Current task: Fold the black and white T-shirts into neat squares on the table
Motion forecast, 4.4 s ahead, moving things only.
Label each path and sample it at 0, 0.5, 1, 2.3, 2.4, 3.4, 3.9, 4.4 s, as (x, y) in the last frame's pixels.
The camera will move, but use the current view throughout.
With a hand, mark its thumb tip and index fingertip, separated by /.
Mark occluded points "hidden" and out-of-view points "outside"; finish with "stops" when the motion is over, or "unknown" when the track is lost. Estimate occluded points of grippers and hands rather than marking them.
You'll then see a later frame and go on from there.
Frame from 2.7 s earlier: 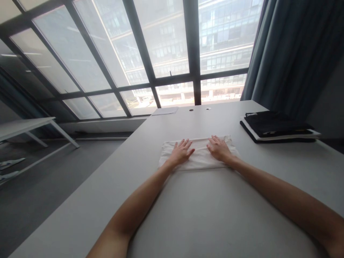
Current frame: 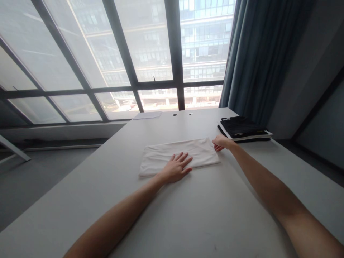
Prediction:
cream-white T-shirt: (180, 154) (180, 154) (177, 155) (181, 156) (181, 157) (159, 163) (164, 157) (164, 157)
left hand: (192, 169)/(193, 158) (191, 167)/(192, 158) (202, 141)/(205, 139) (196, 137)/(195, 130) (195, 137)/(194, 129) (159, 140)/(159, 137) (152, 145)/(152, 141) (152, 148)/(150, 145)
right hand: (210, 143)/(212, 145) (209, 145)/(211, 145) (205, 146)/(207, 145) (199, 153)/(194, 149) (197, 152)/(192, 148) (153, 157)/(149, 154) (146, 164)/(142, 162) (143, 168)/(139, 167)

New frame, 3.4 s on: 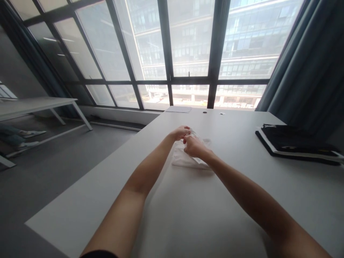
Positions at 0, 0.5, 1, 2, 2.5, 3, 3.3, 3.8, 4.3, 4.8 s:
left hand: (192, 134)/(192, 130) (184, 137)/(184, 134) (183, 139)/(181, 137) (183, 140)/(180, 134) (181, 140)/(178, 135) (185, 141)/(185, 135) (186, 146)/(182, 140) (184, 148)/(181, 140) (182, 149)/(181, 141) (182, 150)/(181, 142)
right hand: (188, 148)/(184, 145) (179, 153)/(176, 151) (175, 156)/(172, 154) (198, 149)/(197, 146) (207, 167)/(198, 160) (208, 168)/(195, 161) (208, 169)/(195, 162) (205, 141)/(203, 141) (204, 145)/(204, 146) (205, 139)/(205, 140)

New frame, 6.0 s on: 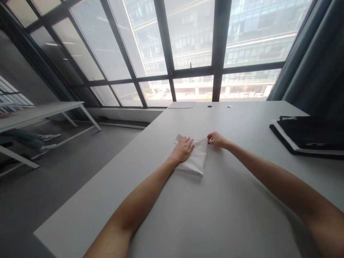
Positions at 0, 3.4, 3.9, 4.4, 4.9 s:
cream-white T-shirt: (193, 156) (305, 133) (336, 104) (325, 125) (328, 126)
left hand: (194, 146)/(193, 140) (286, 110)/(283, 108) unknown
right hand: (207, 143)/(206, 142) outside outside outside (290, 137)/(285, 130)

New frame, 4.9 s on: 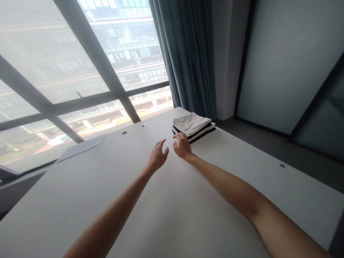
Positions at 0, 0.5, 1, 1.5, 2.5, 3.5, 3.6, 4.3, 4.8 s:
cream-white T-shirt: (191, 123) (191, 123) (191, 123) (191, 123) (191, 123) (191, 123) (191, 123) (191, 123) (187, 134)
black T-shirt with white print: (196, 132) (196, 132) (196, 132) (196, 132) (196, 132) (196, 132) (196, 132) (196, 132) (186, 150)
bright white T-shirt: (198, 134) (198, 134) (198, 134) (198, 134) (198, 134) (198, 134) (198, 134) (198, 134) (191, 151)
plain black T-shirt: (199, 137) (199, 137) (199, 137) (199, 137) (199, 137) (199, 137) (199, 137) (197, 140) (192, 153)
left hand: (167, 148)/(167, 139) (145, 185)/(147, 175) (144, 186)/(148, 176) (147, 195)/(151, 185) (148, 205)/(152, 192) (147, 203)/(151, 191) (149, 198)/(151, 187) (185, 144)/(184, 145) (174, 157)/(176, 157)
right hand: (177, 142)/(174, 138) (148, 179)/(150, 174) (148, 181)/(150, 173) (164, 180)/(162, 172) (168, 189)/(166, 180) (171, 177)/(167, 171) (175, 168)/(172, 163) (197, 142)/(188, 143) (181, 165)/(175, 173)

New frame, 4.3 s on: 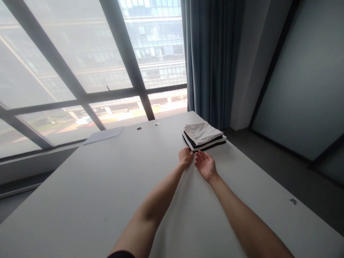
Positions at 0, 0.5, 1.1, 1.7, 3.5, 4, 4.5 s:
cream-white T-shirt: (203, 133) (196, 143) (190, 143) (56, 173) (35, 171) (89, 183) (102, 171)
black T-shirt with white print: (198, 144) (192, 158) (202, 145) stops
bright white T-shirt: (203, 146) (197, 159) (200, 159) stops
plain black T-shirt: (204, 149) (198, 162) (201, 162) stops
left hand: (192, 152)/(191, 152) (180, 163)/(182, 163) (175, 131)/(176, 133) (45, 130)/(54, 136) (11, 157)/(12, 159) (90, 169)/(88, 163) (168, 147)/(167, 143)
right hand: (205, 153)/(195, 152) (186, 174)/(179, 181) (178, 184)/(172, 186) (179, 183)/(172, 184) (180, 181)/(173, 181) (180, 180)/(174, 181) (179, 178)/(173, 180)

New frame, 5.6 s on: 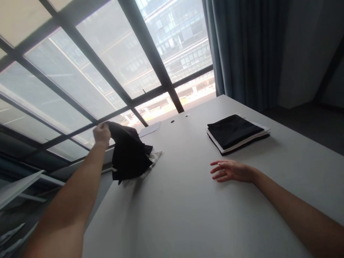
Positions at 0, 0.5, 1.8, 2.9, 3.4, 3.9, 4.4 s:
black T-shirt with white print: (129, 154) (136, 161) (137, 168) (137, 168) (137, 168) hidden hidden
plain black T-shirt: (234, 130) (234, 130) hidden (142, 158) stops
bright white T-shirt: (240, 143) (240, 143) (240, 143) (220, 117) (124, 149) (137, 165) (134, 167)
left hand: (111, 123)/(112, 123) (146, 165)/(140, 160) unknown

